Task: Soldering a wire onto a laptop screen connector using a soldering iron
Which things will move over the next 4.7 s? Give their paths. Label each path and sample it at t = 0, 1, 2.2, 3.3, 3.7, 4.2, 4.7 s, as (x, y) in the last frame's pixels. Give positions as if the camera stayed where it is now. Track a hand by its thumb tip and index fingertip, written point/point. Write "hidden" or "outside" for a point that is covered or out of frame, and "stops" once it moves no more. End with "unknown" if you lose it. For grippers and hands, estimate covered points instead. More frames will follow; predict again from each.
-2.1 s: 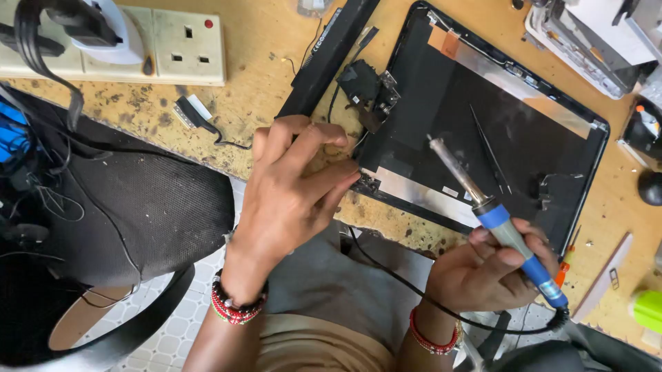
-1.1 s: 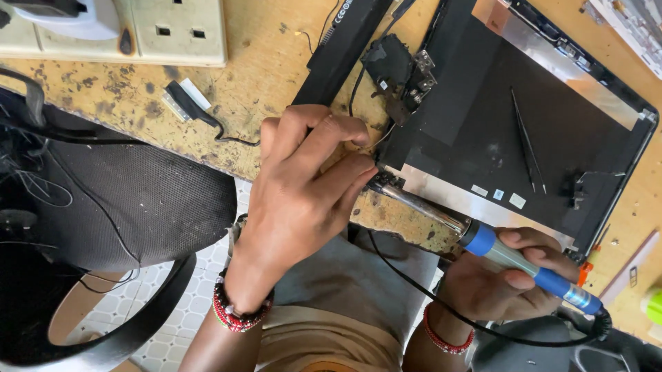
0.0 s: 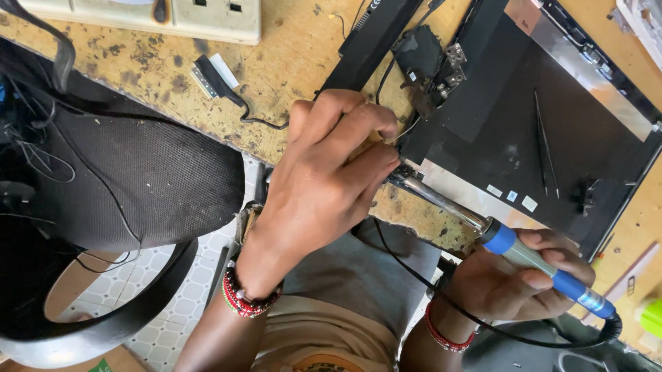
blue and grey soldering iron: (504, 242) (505, 239) (502, 241) (531, 257) (560, 229) (630, 244) outside
left hand: (390, 143)/(378, 165) (380, 138)/(369, 169) (372, 135)/(367, 170) (380, 140)/(370, 172) (419, 155)/(398, 165) (423, 167)/(417, 158) (428, 224)/(438, 214)
right hand: (545, 280)/(552, 264) (545, 281)/(556, 262) (541, 278)/(553, 262) (553, 303)/(577, 281) (536, 277)/(574, 278) (599, 278)/(602, 272) (654, 291)/(657, 271)

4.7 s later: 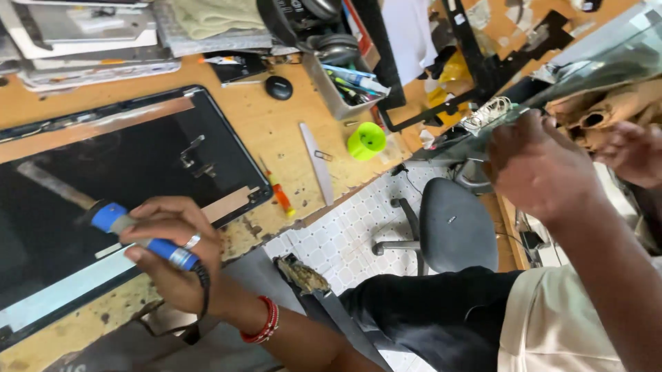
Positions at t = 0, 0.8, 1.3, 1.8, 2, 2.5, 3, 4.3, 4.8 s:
blue and grey soldering iron: (112, 219) (90, 254) (102, 253) (102, 252) (99, 250) (109, 245) (104, 246) (35, 317) (41, 320)
black tweezers: outside outside outside outside (292, 210) (201, 294) outside outside outside
right hand: (116, 244)/(114, 228) (490, 73)/(481, 61) (346, 183)/(332, 181) (325, 199)/(305, 204) (319, 207)/(300, 205) (327, 193)/(320, 179) (119, 268)/(124, 256) (29, 334)/(72, 286) (35, 338)/(76, 288)

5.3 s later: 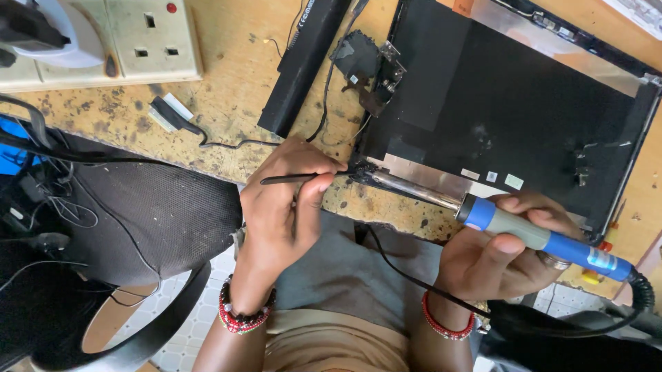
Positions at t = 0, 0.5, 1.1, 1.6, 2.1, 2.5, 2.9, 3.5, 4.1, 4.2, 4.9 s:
blue and grey soldering iron: (494, 219) (486, 212) (486, 215) (482, 217) (485, 216) (485, 217) (487, 219) (487, 208) (478, 218) stops
black tweezers: (303, 178) (296, 174) (285, 176) (262, 173) (267, 173) (272, 174) (256, 175) (207, 179) (194, 184) (189, 185) (178, 187)
left hand: (321, 179)/(331, 171) (324, 175)/(335, 168) (322, 178)/(334, 173) (307, 178)/(325, 169) (319, 176)/(330, 169) (322, 178)/(332, 171) (313, 176)/(324, 167) (296, 172)/(310, 163) stops
right hand: (504, 233)/(539, 217) (498, 237)/(529, 213) (496, 235)/(526, 215) (492, 242)/(526, 223) (499, 238)/(528, 220) (495, 239)/(525, 225) (501, 244)/(531, 225) (514, 234)/(587, 200) (503, 247)/(584, 218) (499, 250)/(580, 221) (497, 242)/(581, 221)

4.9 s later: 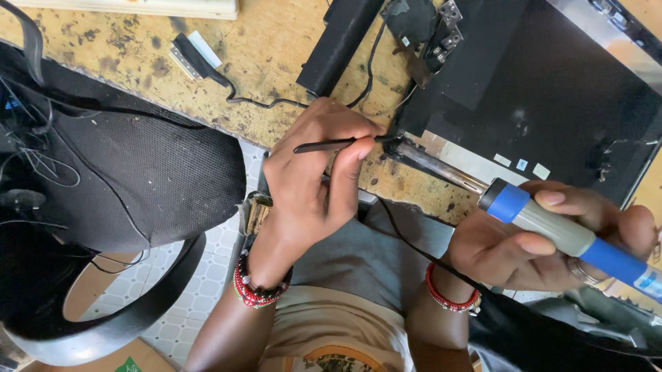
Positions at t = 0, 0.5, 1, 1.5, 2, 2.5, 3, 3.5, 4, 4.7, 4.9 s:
blue and grey soldering iron: (521, 210) (522, 213) (521, 210) (524, 217) (532, 211) (526, 208) (557, 189) (535, 165) (530, 167) (525, 162) (528, 161)
right hand: (539, 234)/(639, 218) (538, 240)/(632, 218) (549, 245)/(619, 225) (559, 255)/(627, 233) (564, 246)/(642, 222) (554, 241)/(641, 214) (609, 226)/outside (601, 191)/(647, 166) (597, 194)/(607, 172) (593, 190)/(616, 162) (598, 188)/(632, 161)

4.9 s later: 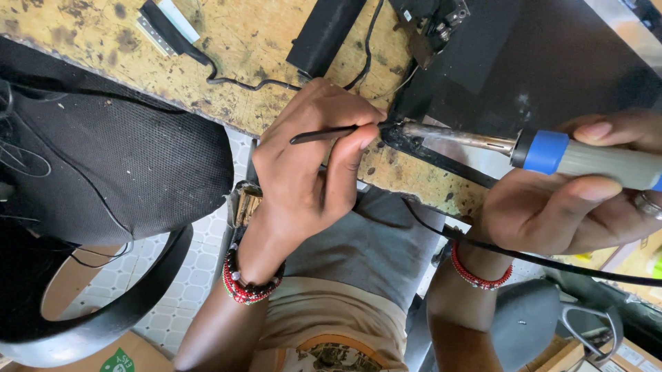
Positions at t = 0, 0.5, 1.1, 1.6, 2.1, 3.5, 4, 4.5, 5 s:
blue and grey soldering iron: (536, 151) (533, 148) (544, 147) (539, 150) (539, 155) (551, 150) (546, 146) stops
right hand: (610, 181)/(650, 152) (607, 176)/(641, 147) (614, 184)/(613, 170) (609, 185)/outside (616, 191)/(645, 155) (631, 185)/outside (629, 180)/(630, 146) (625, 180)/(636, 148) (625, 181)/(645, 148)

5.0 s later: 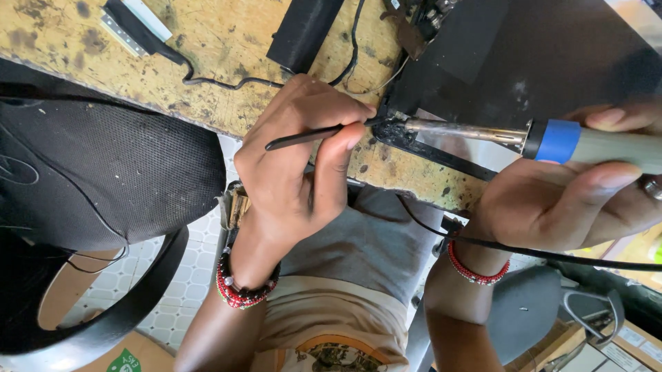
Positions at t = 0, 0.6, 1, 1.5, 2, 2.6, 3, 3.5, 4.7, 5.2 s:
right hand: (627, 173)/(649, 138) (626, 174)/(609, 144) (630, 176)/(647, 139) (626, 175)/(644, 149) (626, 176)/(640, 143) (630, 176)/(648, 131) (628, 178)/outside (620, 179)/(629, 155) (624, 179)/(646, 145) (624, 177)/(660, 146)

